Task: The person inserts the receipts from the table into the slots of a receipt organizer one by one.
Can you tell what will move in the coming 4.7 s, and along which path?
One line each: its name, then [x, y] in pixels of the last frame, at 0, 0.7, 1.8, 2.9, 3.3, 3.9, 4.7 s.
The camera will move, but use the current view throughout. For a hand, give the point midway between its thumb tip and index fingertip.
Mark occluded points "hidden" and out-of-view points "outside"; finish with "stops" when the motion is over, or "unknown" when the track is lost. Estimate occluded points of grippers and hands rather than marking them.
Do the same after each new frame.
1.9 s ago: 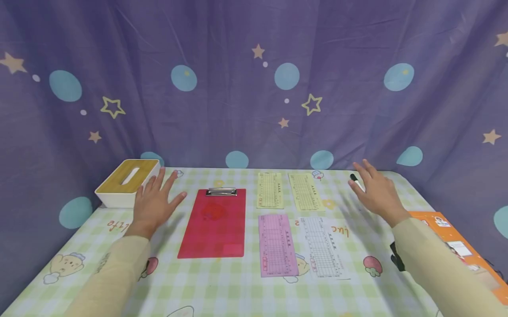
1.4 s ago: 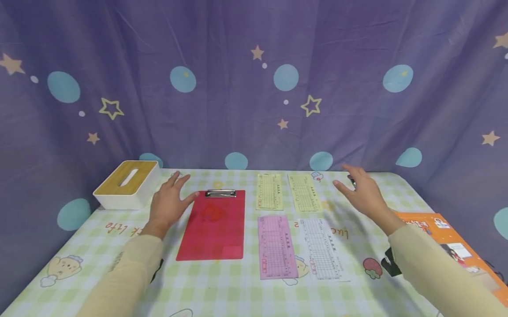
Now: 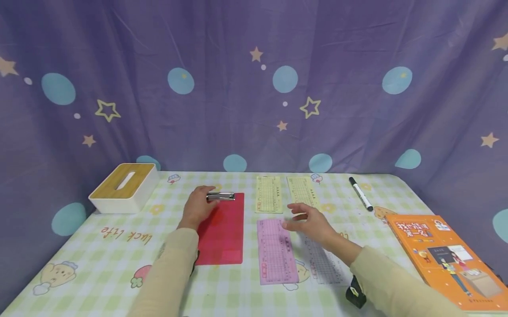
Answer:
red clipboard: [215, 228] [218, 228] [220, 241] stops
left hand: [210, 195] [211, 196] [216, 206] stops
right hand: [279, 215] [273, 228] [273, 232] stops

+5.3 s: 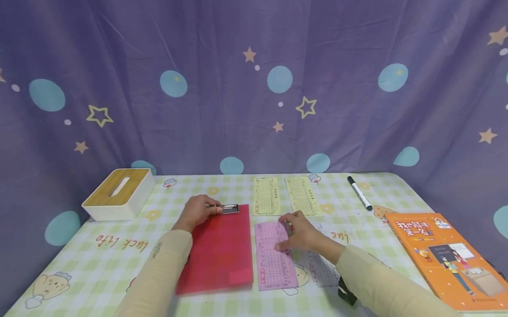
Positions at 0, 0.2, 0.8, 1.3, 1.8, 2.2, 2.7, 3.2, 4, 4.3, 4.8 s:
pink receipt: [275, 255] [275, 255] [275, 255] [275, 255] [275, 254] [275, 254] [275, 255] [275, 254] [275, 254] [276, 254] [279, 246]

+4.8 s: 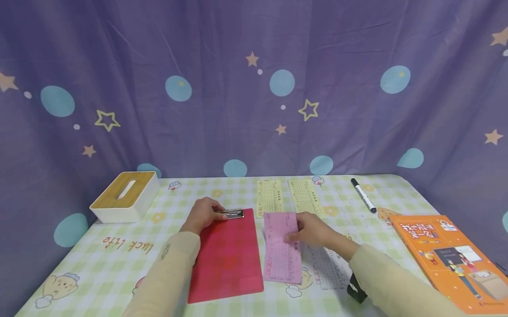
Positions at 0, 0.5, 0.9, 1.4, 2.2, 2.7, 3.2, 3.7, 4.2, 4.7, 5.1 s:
red clipboard: [226, 253] [226, 252] [219, 253] [222, 246] [224, 247] [225, 245] [226, 240] [226, 238] [227, 257] stops
pink receipt: [283, 247] [286, 237] [265, 254] [237, 269] [233, 274] [231, 269] [231, 261] [229, 258] [228, 235] [228, 229] [228, 228]
right hand: [278, 233] [273, 227] [252, 247] [225, 263] [237, 257] [243, 251] [240, 250] [239, 246] [233, 229] [231, 223] [229, 220]

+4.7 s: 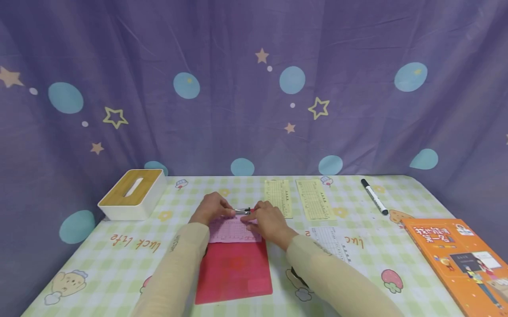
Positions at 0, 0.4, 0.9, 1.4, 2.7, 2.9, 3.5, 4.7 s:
right hand: [239, 223] [237, 220] [237, 220] [238, 222] [244, 247] [244, 248] [260, 237] [331, 233]

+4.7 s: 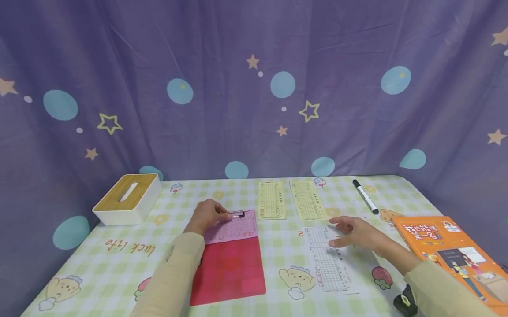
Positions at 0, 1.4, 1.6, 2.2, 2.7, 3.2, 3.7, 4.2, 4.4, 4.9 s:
red clipboard: [228, 255] [228, 254] [229, 255] [229, 255] [229, 255] [228, 255] [224, 246] [220, 247] [223, 247] [228, 246]
white receipt: [328, 257] [327, 259] [326, 255] [326, 255] [316, 240] [273, 250] [240, 265] [236, 269] stops
right hand: [323, 233] [325, 245] [329, 249] [326, 249] [311, 233] [268, 244] [233, 256] [222, 261] [224, 251] [253, 250]

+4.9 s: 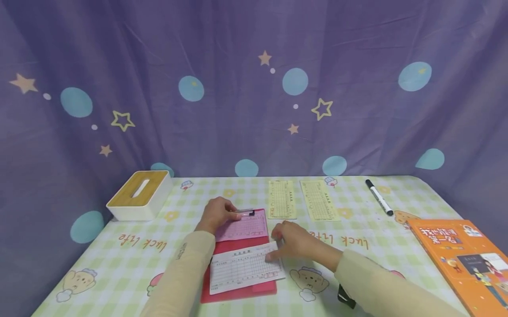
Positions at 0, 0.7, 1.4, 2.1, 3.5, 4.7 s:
red clipboard: [237, 244] [238, 277] [238, 259] [238, 255] stops
white receipt: [247, 267] [241, 253] [239, 236] [238, 230] [240, 226] [241, 226]
right hand: [263, 250] [254, 247] [249, 232] [249, 229] [250, 221] [249, 225]

